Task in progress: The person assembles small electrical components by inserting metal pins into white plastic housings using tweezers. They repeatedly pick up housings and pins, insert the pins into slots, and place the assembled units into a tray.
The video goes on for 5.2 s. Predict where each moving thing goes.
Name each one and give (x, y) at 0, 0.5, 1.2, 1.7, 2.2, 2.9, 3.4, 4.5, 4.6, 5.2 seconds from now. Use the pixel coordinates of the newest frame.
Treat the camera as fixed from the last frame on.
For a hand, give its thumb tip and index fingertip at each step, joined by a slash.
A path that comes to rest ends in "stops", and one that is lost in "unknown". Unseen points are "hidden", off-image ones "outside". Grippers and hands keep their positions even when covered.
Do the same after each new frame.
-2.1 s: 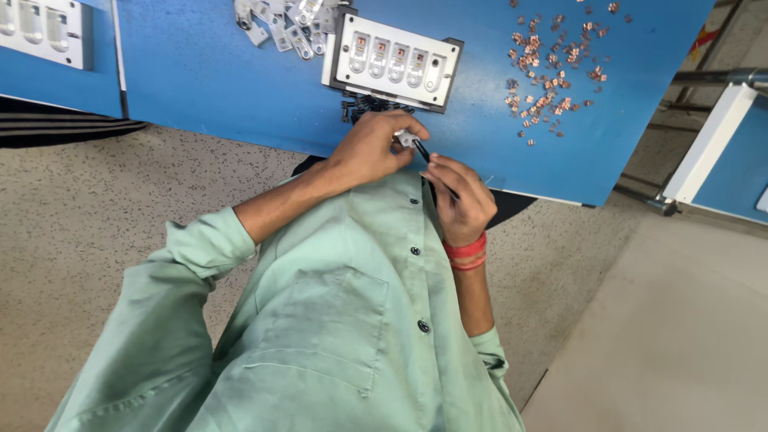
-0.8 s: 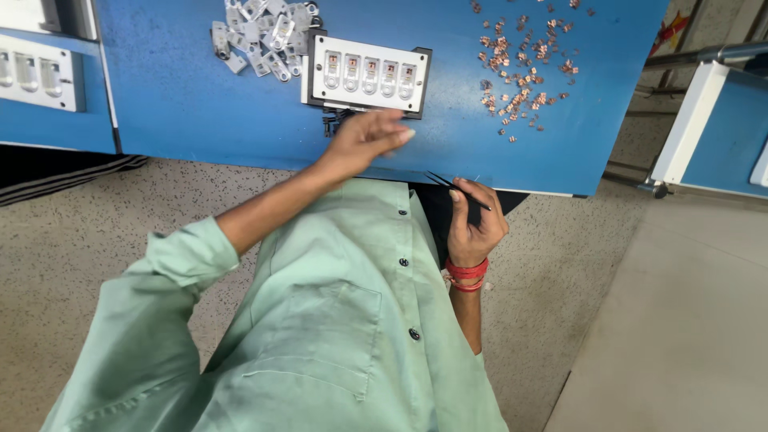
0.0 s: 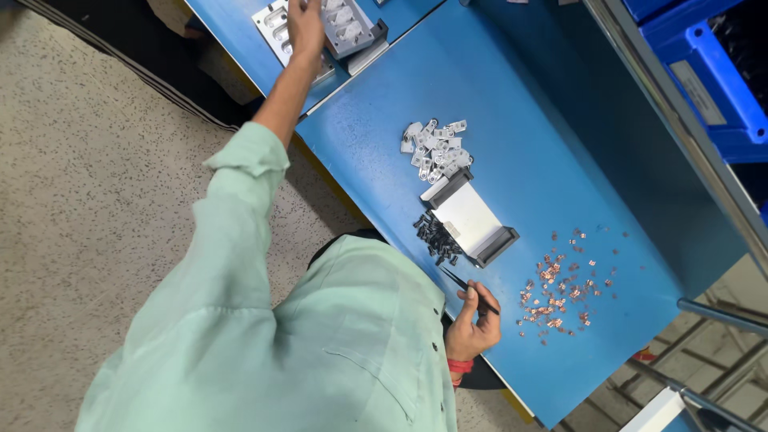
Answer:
black tweezers: (470, 292) (465, 298) (464, 302) (465, 311) (460, 313) (461, 360) (513, 347) (458, 316) (455, 318) (457, 312)
white five-slot tray: (283, 38) (283, 38) (302, 63) (286, 85) (247, 112) (465, 220) (473, 222) stops
left hand: outside (293, 41)/(211, 28) (287, 42)/(216, 34) (272, 53)/(242, 47) (229, 99)/(252, 93) (448, 226)/(452, 225) (442, 273)/(448, 266) (445, 299)/(453, 295) (440, 306)/(451, 298) (438, 160)/(444, 156)
right hand: (473, 291)/(479, 286) (467, 298)/(473, 292) (465, 301)/(470, 295) (467, 309)/(471, 303) (464, 311)/(467, 307) (462, 353)/(468, 350) (503, 327)/(514, 335) (447, 300)/(459, 298) (441, 304)/(452, 300) (428, 297)/(445, 299)

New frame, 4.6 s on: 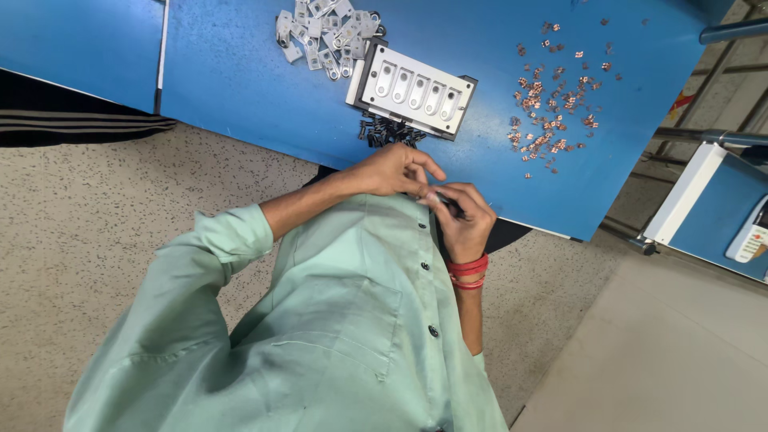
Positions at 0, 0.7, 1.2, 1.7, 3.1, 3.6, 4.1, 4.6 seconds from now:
black tweezers: (449, 203) (448, 196) (458, 185) (460, 189) (471, 207) (527, 191) (533, 172) (480, 208)
white plastic housing: hidden hidden (409, 136) hidden (380, 84) stops
left hand: (431, 197)/(440, 181) (346, 41)/(349, 30) (404, 140)/(420, 125) (425, 192)/(446, 174) (392, 100)/(387, 69) (401, 158)/(413, 154) (419, 166)/(417, 158) (421, 158)/(425, 166)
right hand: (429, 197)/(438, 187) (413, 199)/(430, 191) (424, 181)/(440, 177) (422, 184)/(443, 191) (464, 203)/(471, 197) (506, 176)/(516, 183) (517, 163)/(529, 160) (453, 186)/(467, 188)

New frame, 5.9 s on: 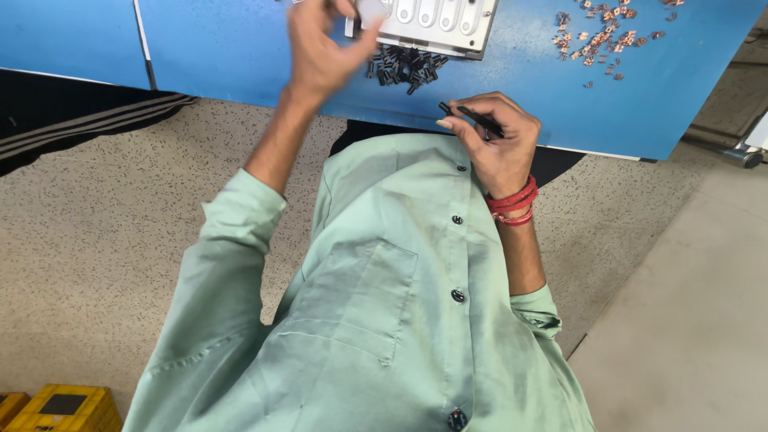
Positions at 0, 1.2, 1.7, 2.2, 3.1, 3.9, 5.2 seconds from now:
black tweezers: (480, 120) (469, 119) (473, 111) (516, 136) (587, 107) (483, 123) (496, 124)
white plastic housing: hidden (437, 90) hidden hidden hidden hidden outside
small black pin: hidden hidden hidden hidden (409, 67) hidden (469, 101)
right hand: (447, 119)/(460, 110) (476, 135)/(485, 134) (474, 121)/(484, 117) (515, 126)/(516, 121) (575, 90)/(592, 87) (472, 107)/(479, 70) (472, 106)/(485, 96)

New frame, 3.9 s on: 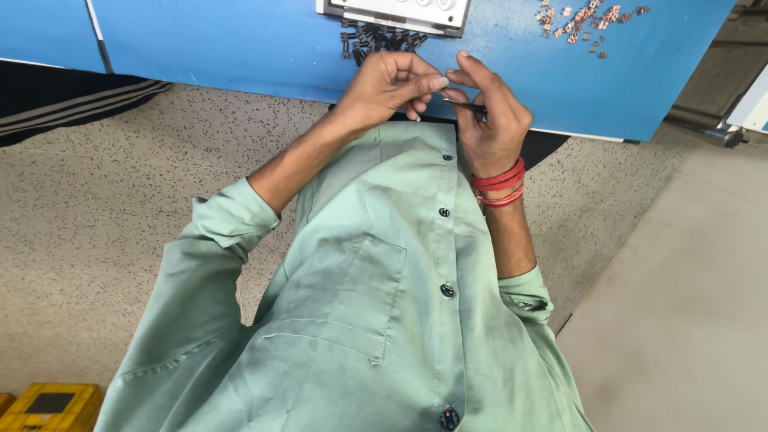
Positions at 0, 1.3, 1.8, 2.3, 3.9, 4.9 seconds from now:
black tweezers: (469, 107) (483, 107) (475, 105) (478, 93) (499, 112) (566, 22)
small black pin: hidden (454, 84) (444, 93) (435, 81) hidden hidden
right hand: (457, 90)/(464, 50) (457, 90)/(470, 79) (447, 95)/(456, 85) (436, 91)/(455, 78) (496, 105)/(500, 100) (533, 8)/(558, 14)

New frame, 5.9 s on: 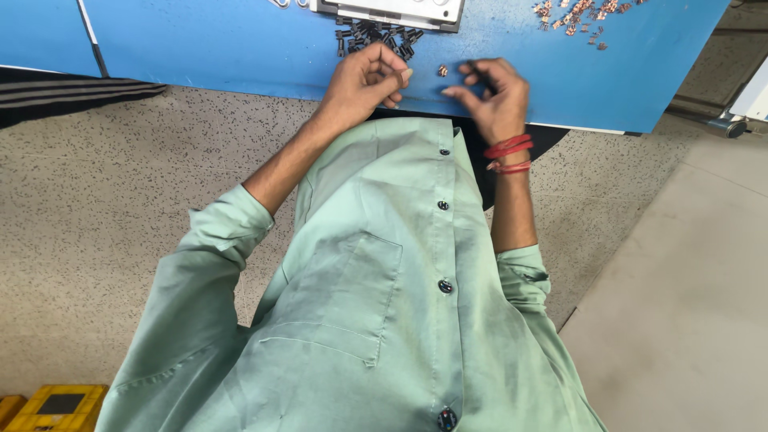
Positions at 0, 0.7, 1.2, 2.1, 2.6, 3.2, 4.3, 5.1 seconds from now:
black tweezers: (484, 79) (468, 83) (484, 78) (481, 86) (500, 65) (464, 93) (497, 109) (451, 89)
small black pin: hidden hidden (449, 74) hidden hidden hidden hidden (423, 83)
small copper contact: (443, 71) hidden hidden (459, 76) (447, 85) hidden hidden hidden
left hand: (406, 75)/(401, 74) (437, 75)/(445, 67) (441, 72)/(447, 72) (455, 72)/(449, 83) (457, 52)/(454, 48) (414, 83)/(415, 77) (448, 92)/(465, 106) unknown
right hand: (447, 89)/(464, 67) (442, 81)/(450, 68) (456, 76)/(465, 68) (459, 77)/(467, 71) (482, 59)/(492, 49) (447, 89)/(459, 81) (458, 104)/(475, 92) (427, 88)/(437, 79)

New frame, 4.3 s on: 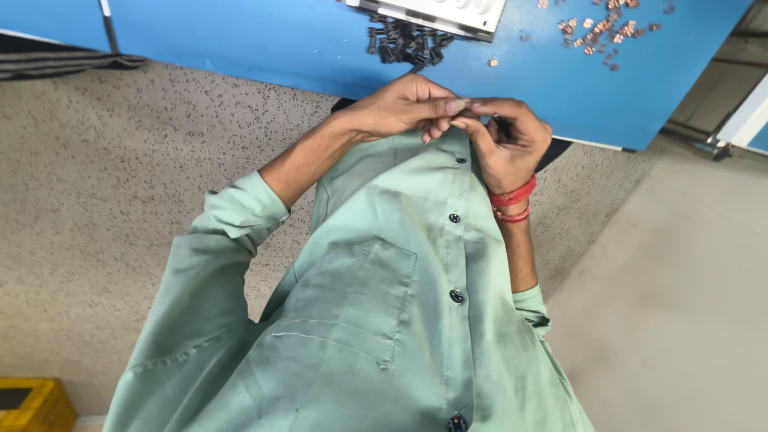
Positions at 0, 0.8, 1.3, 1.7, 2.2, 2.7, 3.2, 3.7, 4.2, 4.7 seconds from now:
black tweezers: (498, 125) (456, 101) (475, 82) (468, 99) (458, 128) (492, 115) (517, 130) (496, 95) (483, 101) (496, 81)
white plastic housing: hidden hidden (429, 82) (443, 91) (433, 79) (442, 38) outside outside outside outside
small black pin: hidden (430, 92) (438, 71) hidden hidden hidden hidden hidden hidden hidden
right hand: (461, 116)/(479, 107) (433, 97)/(443, 90) (431, 82)/(450, 74) (430, 95)/(447, 93) (459, 127)/(464, 132) (494, 117)/(506, 117) (511, 119)/(514, 110) (479, 77)/(483, 76) (466, 84)/(475, 79) (475, 63)/(485, 61)

